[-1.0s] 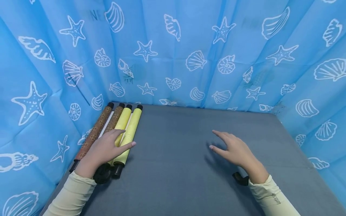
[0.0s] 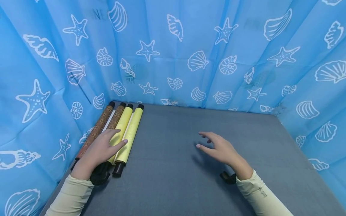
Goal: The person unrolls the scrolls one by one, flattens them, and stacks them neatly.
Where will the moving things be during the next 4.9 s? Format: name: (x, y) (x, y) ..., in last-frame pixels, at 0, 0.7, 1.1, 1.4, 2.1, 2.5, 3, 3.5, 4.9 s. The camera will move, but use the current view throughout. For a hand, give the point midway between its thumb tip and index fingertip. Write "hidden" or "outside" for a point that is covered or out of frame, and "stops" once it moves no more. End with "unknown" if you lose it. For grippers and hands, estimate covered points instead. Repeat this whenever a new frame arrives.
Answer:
left hand: (126, 136) (123, 135) (122, 136) (121, 137) (119, 136) (116, 135) (117, 136) (114, 137) (119, 137)
right hand: (201, 140) (191, 138) (186, 137) (181, 136) (168, 138) (161, 140) (149, 143) (139, 143) (128, 142)

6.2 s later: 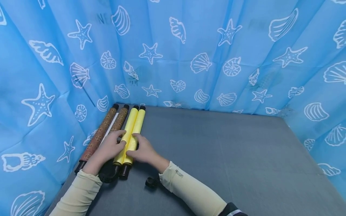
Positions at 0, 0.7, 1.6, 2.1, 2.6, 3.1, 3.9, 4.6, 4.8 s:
yellow scroll with black ends: (131, 134) (145, 132) (173, 136) (184, 138) (193, 139) (198, 142) (206, 144) stops
left hand: (128, 135) (143, 134) (174, 141) (187, 146) (195, 146) (201, 149) (209, 150) (207, 151) (205, 150)
right hand: (132, 142) (147, 141) (178, 145) (190, 148) (198, 149) (204, 152) (213, 154) stops

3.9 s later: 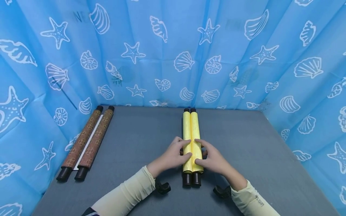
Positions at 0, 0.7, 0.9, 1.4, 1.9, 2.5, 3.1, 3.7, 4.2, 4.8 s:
left hand: (195, 146) (193, 147) (191, 147) (188, 148) (190, 152) (186, 149) (183, 149) (178, 148) (179, 150) (175, 149)
right hand: (198, 149) (198, 151) (197, 150) (199, 152) (198, 155) (201, 154) (206, 154) (208, 150) (204, 150) (207, 150)

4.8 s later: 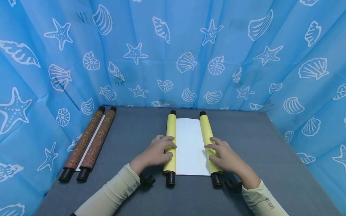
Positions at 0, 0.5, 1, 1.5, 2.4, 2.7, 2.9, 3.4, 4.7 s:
left hand: (177, 151) (176, 152) (172, 150) (169, 149) (161, 148) (159, 149) (158, 150) (158, 151) (151, 149)
right hand: (210, 152) (213, 152) (218, 152) (219, 154) (223, 153) (223, 154) (223, 155) (224, 155) (229, 155)

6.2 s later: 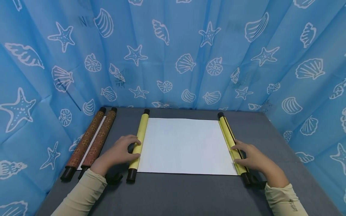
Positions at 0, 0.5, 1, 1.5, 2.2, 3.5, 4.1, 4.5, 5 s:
left hand: (144, 150) (137, 147) (136, 149) (133, 149) (132, 149) (129, 147) (123, 147) (119, 147) (115, 149)
right hand: (235, 156) (241, 154) (240, 156) (239, 158) (241, 158) (218, 144) (208, 142) (201, 141) (193, 140)

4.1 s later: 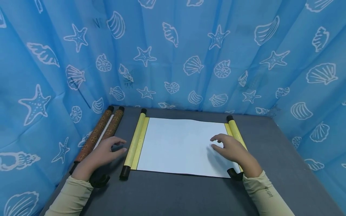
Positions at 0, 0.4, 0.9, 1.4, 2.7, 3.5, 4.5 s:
left hand: (129, 146) (126, 146) (122, 147) (120, 147) (109, 143) (101, 144) (97, 145)
right hand: (214, 144) (207, 143) (199, 142) (191, 142) (162, 145) (149, 147) (127, 152)

